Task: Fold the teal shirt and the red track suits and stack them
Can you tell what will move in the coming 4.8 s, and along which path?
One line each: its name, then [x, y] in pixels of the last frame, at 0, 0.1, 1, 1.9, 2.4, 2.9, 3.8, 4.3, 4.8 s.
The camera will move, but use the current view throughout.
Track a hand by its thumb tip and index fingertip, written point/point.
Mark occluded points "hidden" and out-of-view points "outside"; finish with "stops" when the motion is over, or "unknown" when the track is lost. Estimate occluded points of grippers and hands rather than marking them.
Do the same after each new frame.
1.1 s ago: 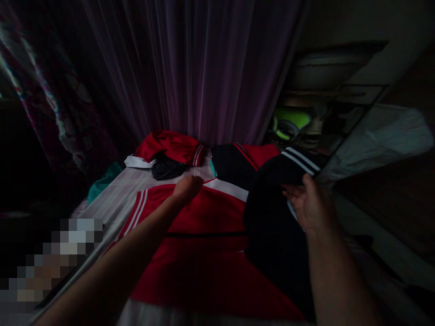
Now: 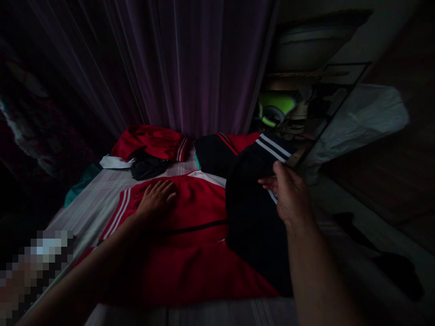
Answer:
red and navy track jacket: [203, 231] [200, 232] [201, 232] [197, 231] [186, 237] [186, 237] [193, 229] [194, 226] [193, 232]
right hand: [274, 160]/[268, 171] [272, 160]/[267, 172] [279, 202]/[276, 201] [298, 267]/[282, 263] [197, 252]/[194, 226] [240, 243]/[235, 224] [291, 227]/[294, 228] [305, 222]/[299, 219] [258, 237]/[252, 221]

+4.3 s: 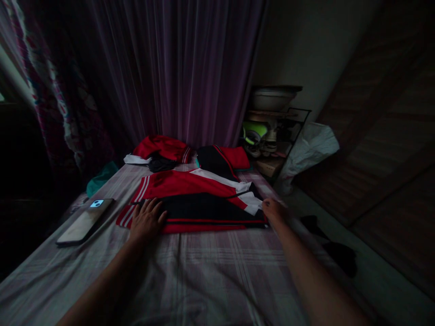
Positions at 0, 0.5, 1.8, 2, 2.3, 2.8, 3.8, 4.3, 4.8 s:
red and navy track jacket: [195, 201] [195, 202] [199, 213] [196, 213] [196, 213] [198, 205] [196, 202] [195, 216] [196, 220]
left hand: [165, 212]/[163, 203] [166, 212]/[164, 202] [128, 239]/[135, 237] [153, 206]/[155, 210] [165, 192]/[169, 193] [174, 194]/[176, 186] [154, 184]/[155, 186] [147, 195]/[154, 196] unknown
right hand: [266, 201]/[264, 200] [236, 208]/[233, 201] [251, 230]/[239, 232] [225, 205]/[219, 208] [222, 175]/[219, 174] [225, 159]/[226, 159] [221, 147]/[221, 149] [237, 199]/[233, 202] [234, 207]/[230, 204]

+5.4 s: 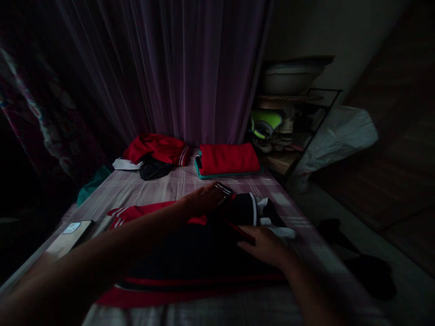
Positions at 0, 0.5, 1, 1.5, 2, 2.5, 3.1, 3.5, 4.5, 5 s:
red and navy track jacket: [200, 252] [193, 250] [191, 246] [188, 248] [188, 248] [188, 248] [183, 251] [185, 258] [207, 244] [223, 241]
left hand: [214, 205]/[221, 208] [142, 215]/[147, 213] [131, 211]/[133, 210] [146, 216]/[147, 204] [146, 217]/[149, 205] [147, 217]/[149, 205] [126, 211]/[130, 206] [123, 215]/[123, 212] [176, 184]/[175, 187] [200, 191]/[202, 191]
right hand: [240, 243]/[234, 238] [253, 239]/[244, 233] [238, 200]/[236, 199] [205, 206]/[201, 195] [220, 211]/[222, 200] [232, 208]/[231, 197] [206, 231]/[201, 223] [90, 310]/[112, 279] [176, 263]/[188, 236] [239, 255]/[247, 236]

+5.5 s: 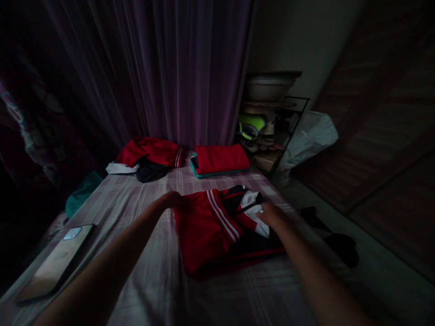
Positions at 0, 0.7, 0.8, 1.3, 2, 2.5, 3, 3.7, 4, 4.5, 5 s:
red and navy track jacket: [221, 226] [182, 222] [182, 223] [186, 232] [185, 232] [186, 249] [191, 218] [191, 221] stops
right hand: [256, 211]/[256, 204] [207, 193]/[208, 186] [218, 219]/[221, 212] [230, 246]/[227, 232] [229, 262]/[213, 241] [238, 255]/[226, 240] [214, 200]/[217, 191] [189, 213]/[190, 202] [198, 211]/[198, 200] [213, 213]/[211, 203] [226, 219]/[226, 212]

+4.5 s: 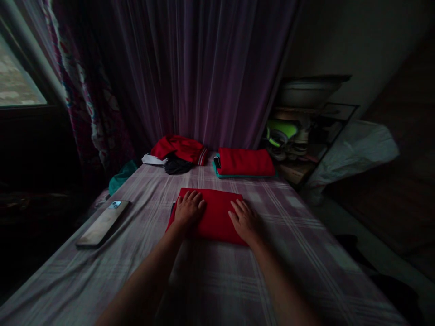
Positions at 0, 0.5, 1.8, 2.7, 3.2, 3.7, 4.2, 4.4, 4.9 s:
red and navy track jacket: [211, 215] [211, 215] [218, 192] [248, 158] stops
left hand: [204, 201]/[202, 194] [191, 205]/[193, 198] [195, 185]/[190, 175] [211, 183]/[212, 176] [185, 206]/[191, 206] stops
right hand: [231, 211]/[230, 202] [244, 220]/[245, 214] [246, 189]/[245, 189] [260, 175]/[263, 170] [245, 198]/[243, 196] [226, 207]/[223, 205] [219, 196]/[217, 196] stops

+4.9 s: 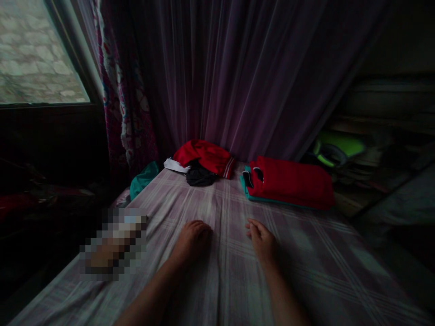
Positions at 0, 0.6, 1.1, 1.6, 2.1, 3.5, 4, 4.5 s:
red and navy track jacket: [201, 160] [201, 160] [201, 160] [201, 160] [201, 160] [212, 207] [205, 215] [209, 219]
left hand: [208, 231]/[213, 232] [207, 231]/[213, 232] [208, 231]/[213, 233] [206, 231]/[212, 231] [203, 211]/[207, 209] [221, 263]/[229, 273] [179, 169]/[174, 163] [175, 194]/[178, 191]
right hand: [250, 223]/[245, 221] [249, 223]/[245, 219] [251, 222]/[247, 219] [253, 222]/[247, 220] [251, 222]/[245, 220] [266, 218]/[262, 215] [254, 221]/[257, 209] [255, 207]/[253, 206]

